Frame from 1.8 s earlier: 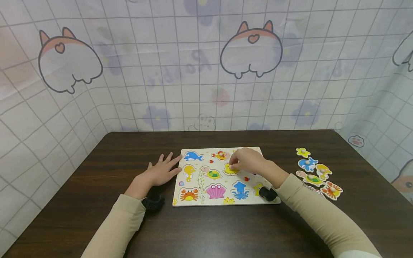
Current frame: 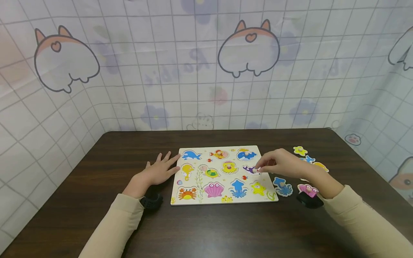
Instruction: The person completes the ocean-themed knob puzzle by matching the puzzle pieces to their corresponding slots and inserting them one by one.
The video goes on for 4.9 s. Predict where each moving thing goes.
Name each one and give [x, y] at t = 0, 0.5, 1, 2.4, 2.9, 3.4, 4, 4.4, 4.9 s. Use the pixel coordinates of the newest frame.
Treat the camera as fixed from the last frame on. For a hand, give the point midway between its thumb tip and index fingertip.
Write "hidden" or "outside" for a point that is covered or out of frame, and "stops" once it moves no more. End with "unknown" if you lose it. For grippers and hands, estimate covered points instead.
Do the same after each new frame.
blue squid puzzle piece: [283, 188] [283, 188] [283, 188] [283, 179] [275, 178] [263, 182] [248, 187] [242, 189] [240, 189]
right hand: [255, 169] [272, 179] [277, 182] [279, 176] [271, 175] [260, 178] [245, 183] [240, 185] [237, 185]

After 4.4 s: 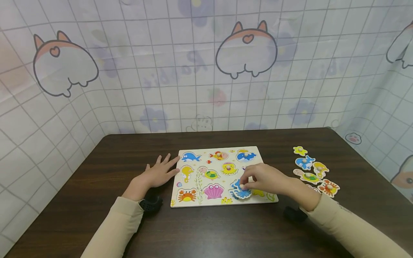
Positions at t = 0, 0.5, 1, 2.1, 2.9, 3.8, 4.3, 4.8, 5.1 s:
right hand: [239, 186] [237, 186] [236, 186] [237, 185] [259, 163] [284, 142] [291, 142] [296, 147] [297, 149]

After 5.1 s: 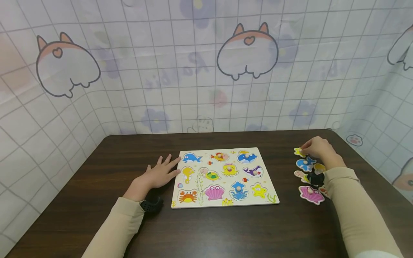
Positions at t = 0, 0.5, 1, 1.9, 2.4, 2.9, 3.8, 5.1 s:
yellow starfish puzzle piece: [300, 152] [301, 149] [299, 149] [278, 161] [269, 173] [263, 186] [260, 190] [259, 190]
right hand: [298, 150] [299, 147] [295, 147] [275, 160] [266, 171] [260, 184] [256, 188] [260, 177]

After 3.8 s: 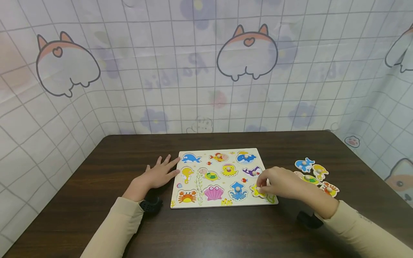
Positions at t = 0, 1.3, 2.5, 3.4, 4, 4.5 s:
blue dolphin puzzle piece: [305, 165] [305, 165] [305, 165] [303, 165] [302, 165] [298, 160]
right hand: [255, 188] [259, 178] [299, 156] [300, 163] [299, 163] [294, 159]

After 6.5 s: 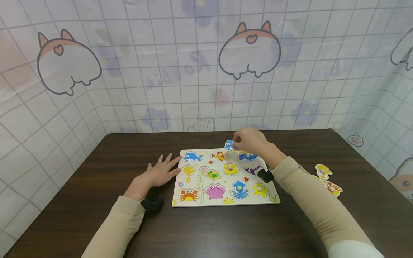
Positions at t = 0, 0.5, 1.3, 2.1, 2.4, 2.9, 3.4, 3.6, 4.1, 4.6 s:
blue dolphin puzzle piece: [231, 145] [212, 149] [193, 154] stops
right hand: [232, 145] [214, 148] [195, 153] [192, 154] [192, 154] [192, 154] [197, 145] [201, 143] [216, 150] [241, 154]

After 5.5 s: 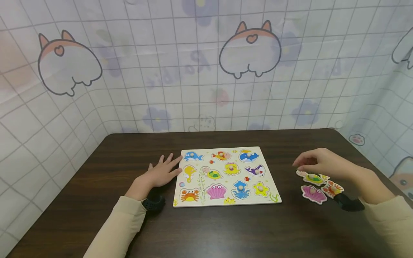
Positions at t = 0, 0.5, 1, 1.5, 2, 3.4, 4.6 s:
green turtle puzzle piece: [312, 178] [312, 178] [313, 178] [311, 174] [303, 168] [248, 165] [216, 172]
right hand: [291, 168] [305, 175] [305, 176] [304, 173] [297, 166] [243, 164] [214, 170]

